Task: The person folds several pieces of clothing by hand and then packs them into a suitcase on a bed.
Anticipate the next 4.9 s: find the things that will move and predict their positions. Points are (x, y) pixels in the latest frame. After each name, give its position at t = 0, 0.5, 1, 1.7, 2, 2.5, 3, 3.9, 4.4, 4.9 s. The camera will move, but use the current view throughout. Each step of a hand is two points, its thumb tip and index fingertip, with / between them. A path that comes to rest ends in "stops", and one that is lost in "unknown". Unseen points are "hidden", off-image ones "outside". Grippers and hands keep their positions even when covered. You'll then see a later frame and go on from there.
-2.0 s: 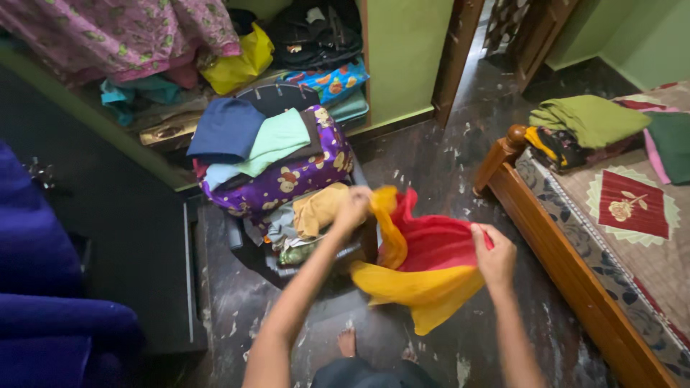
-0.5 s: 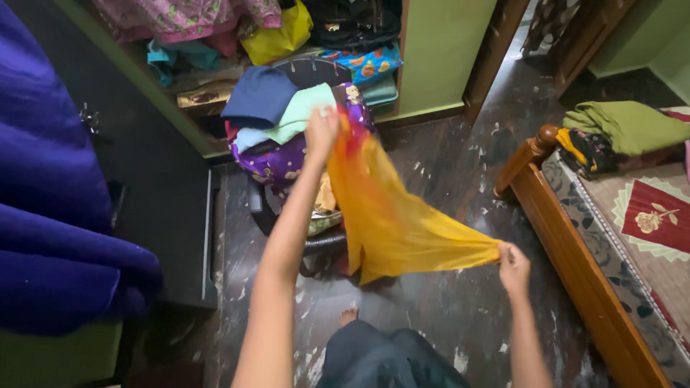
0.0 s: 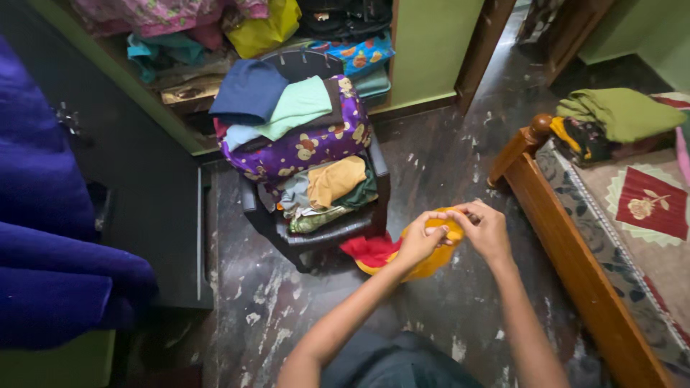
red and yellow scarf: (420, 259) (421, 260) (420, 259) (429, 250) (435, 238) (441, 220) (446, 202) (441, 202) (436, 200) (436, 209)
left hand: (445, 228)/(445, 218) (445, 216)/(445, 206) (445, 205)/(450, 193) (437, 234)/(432, 225) (431, 224)/(428, 217) (422, 212)/(428, 209) (426, 219)/(422, 209) (419, 223)/(421, 217) (413, 225)/(405, 214) (376, 220)/(374, 222)
right hand: (453, 214)/(454, 208) (467, 215)/(465, 209) (466, 225)/(462, 212) (500, 201)/(490, 194) (507, 184)/(495, 178) (519, 144)/(510, 140) (522, 124)/(512, 118) (511, 124)/(494, 117) (516, 125)/(497, 116) (528, 121)/(519, 115)

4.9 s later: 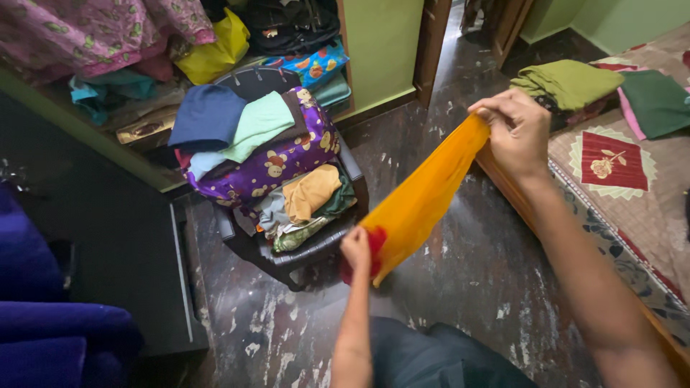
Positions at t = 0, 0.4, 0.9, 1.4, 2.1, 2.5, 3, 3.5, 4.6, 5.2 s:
red and yellow scarf: (415, 207) (404, 193) (411, 219) (423, 229) (438, 214) (488, 199) (509, 199) (476, 200) (392, 206) (389, 210)
left hand: (360, 225)/(359, 227) (314, 172)/(315, 165) (410, 179)/(415, 174) (428, 179)/(431, 173) (364, 194)/(364, 194) (385, 216)/(385, 211) (369, 228)/(358, 222) (316, 135)/(328, 141) (438, 155)/(434, 133) (425, 157)/(419, 137)
right hand: (486, 109)/(477, 105) (590, 115)/(584, 109) (472, 180)/(476, 164) (430, 184)/(437, 172) (516, 136)/(516, 131) (609, 115)/(608, 112) (652, 143)/(647, 139) (624, 173)/(622, 169) (449, 176)/(452, 163) (446, 158)/(441, 139)

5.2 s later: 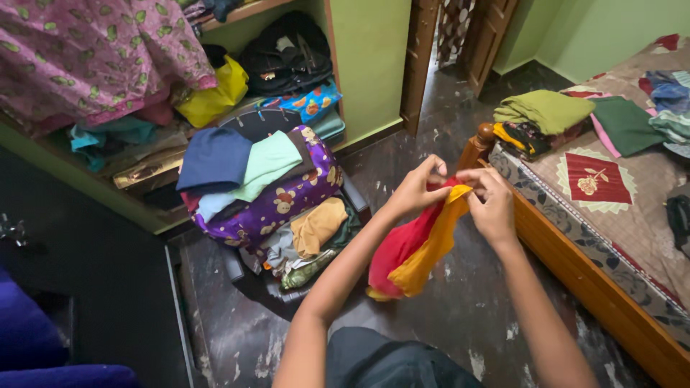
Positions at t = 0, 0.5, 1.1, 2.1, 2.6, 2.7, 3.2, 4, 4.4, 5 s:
red and yellow scarf: (418, 242) (421, 248) (443, 223) (441, 219) (431, 219) (429, 215) (465, 202) (442, 190) (380, 167) (275, 167)
left hand: (448, 190)/(441, 172) (449, 196)/(444, 164) (389, 216)/(390, 210) (347, 202)/(341, 197) (322, 190)/(330, 183) (320, 170)/(326, 161) (340, 163)/(344, 153) (307, 219)/(294, 216) (228, 203)/(224, 201) (143, 153)/(147, 151)
right hand: (468, 191)/(463, 174) (467, 189)/(459, 180) (523, 158)/(518, 149) (545, 155)/(548, 149) (550, 173)/(550, 168) (553, 177)/(553, 166) (608, 167)/(615, 157) (552, 106)/(555, 88) (488, 71)/(483, 58) (305, 39)/(302, 35)

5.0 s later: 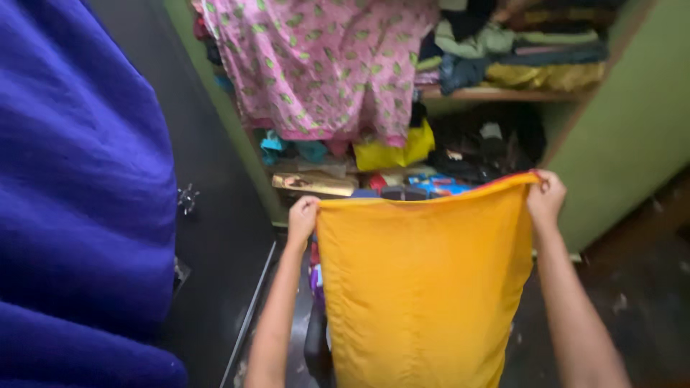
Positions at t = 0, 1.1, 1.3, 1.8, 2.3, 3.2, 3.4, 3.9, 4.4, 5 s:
red and yellow scarf: (423, 286) (425, 284) (408, 266) (398, 252) (418, 295) (422, 331) (421, 329) (447, 327) (526, 345) (565, 382)
left hand: (316, 202)/(320, 202) (296, 228)/(295, 218) (281, 206)/(282, 201) (312, 201)/(309, 197) (406, 235)/(405, 234) (402, 267)/(407, 261) (393, 262)/(401, 252) (423, 260)/(416, 248) (502, 292)/(497, 281) (514, 368)/(591, 351)
right hand: (533, 173)/(532, 168) (502, 178)/(491, 181) (484, 163)/(475, 162) (455, 178)/(458, 179) (420, 233)/(421, 227) (443, 268)/(440, 262) (449, 268)/(447, 262) (517, 291)/(512, 283) (648, 296)/(642, 292) (678, 325)/(669, 320)

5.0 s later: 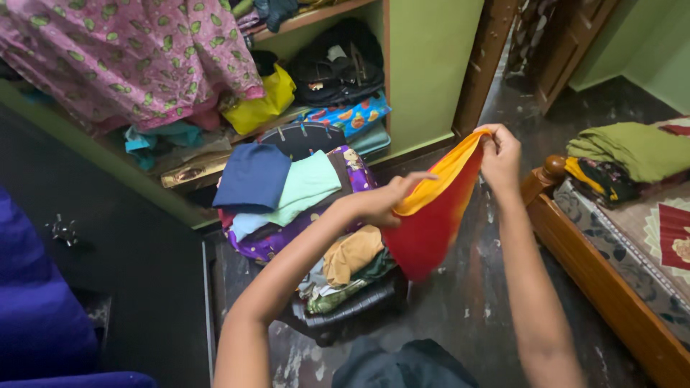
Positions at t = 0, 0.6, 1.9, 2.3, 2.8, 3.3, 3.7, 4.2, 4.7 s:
red and yellow scarf: (433, 213) (423, 210) (412, 206) (431, 197) (438, 182) (426, 160) (361, 161) (323, 184) (315, 176)
left hand: (396, 223)/(433, 178) (419, 211)/(407, 182) (415, 162)/(411, 153) (421, 146)/(427, 140) (438, 114)/(433, 108) (405, 104)/(406, 82) (313, 114)/(312, 83) (261, 169)/(270, 126) (241, 142)/(240, 116)
right hand: (484, 132)/(478, 132) (452, 163)/(448, 159) (421, 196)/(435, 169) (457, 189)/(456, 177) (441, 218)/(465, 203) (407, 210)/(429, 206) (375, 231)/(383, 226) (360, 242)/(377, 211) (381, 239)/(376, 229)

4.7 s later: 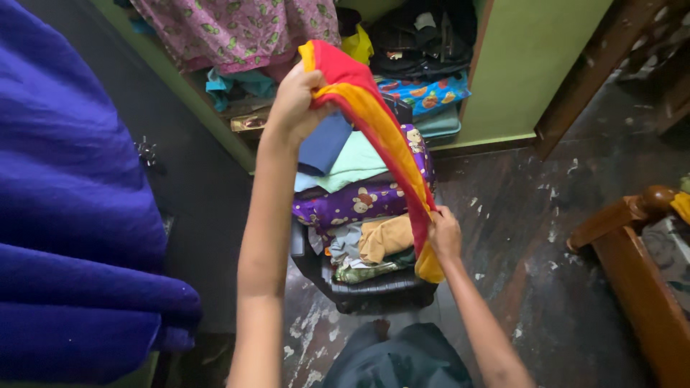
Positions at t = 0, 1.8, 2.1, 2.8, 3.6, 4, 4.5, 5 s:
red and yellow scarf: (386, 138) (333, 163) (367, 155) (377, 162) (385, 171) (386, 168) (414, 146) (376, 153)
left hand: (327, 83)/(332, 56) (223, 180)/(219, 172) (318, 163)/(315, 139) (356, 176)/(363, 158) (354, 177)/(357, 159) (352, 179)/(353, 159) (353, 180)/(346, 157) (356, 138)/(344, 112)
right hand: (432, 220)/(430, 209) (365, 190)/(371, 188) (366, 190)/(370, 188) (446, 152)/(445, 150) (472, 170)/(450, 188) (469, 144)/(458, 143) (501, 91)/(488, 86) (418, 119)/(419, 121)

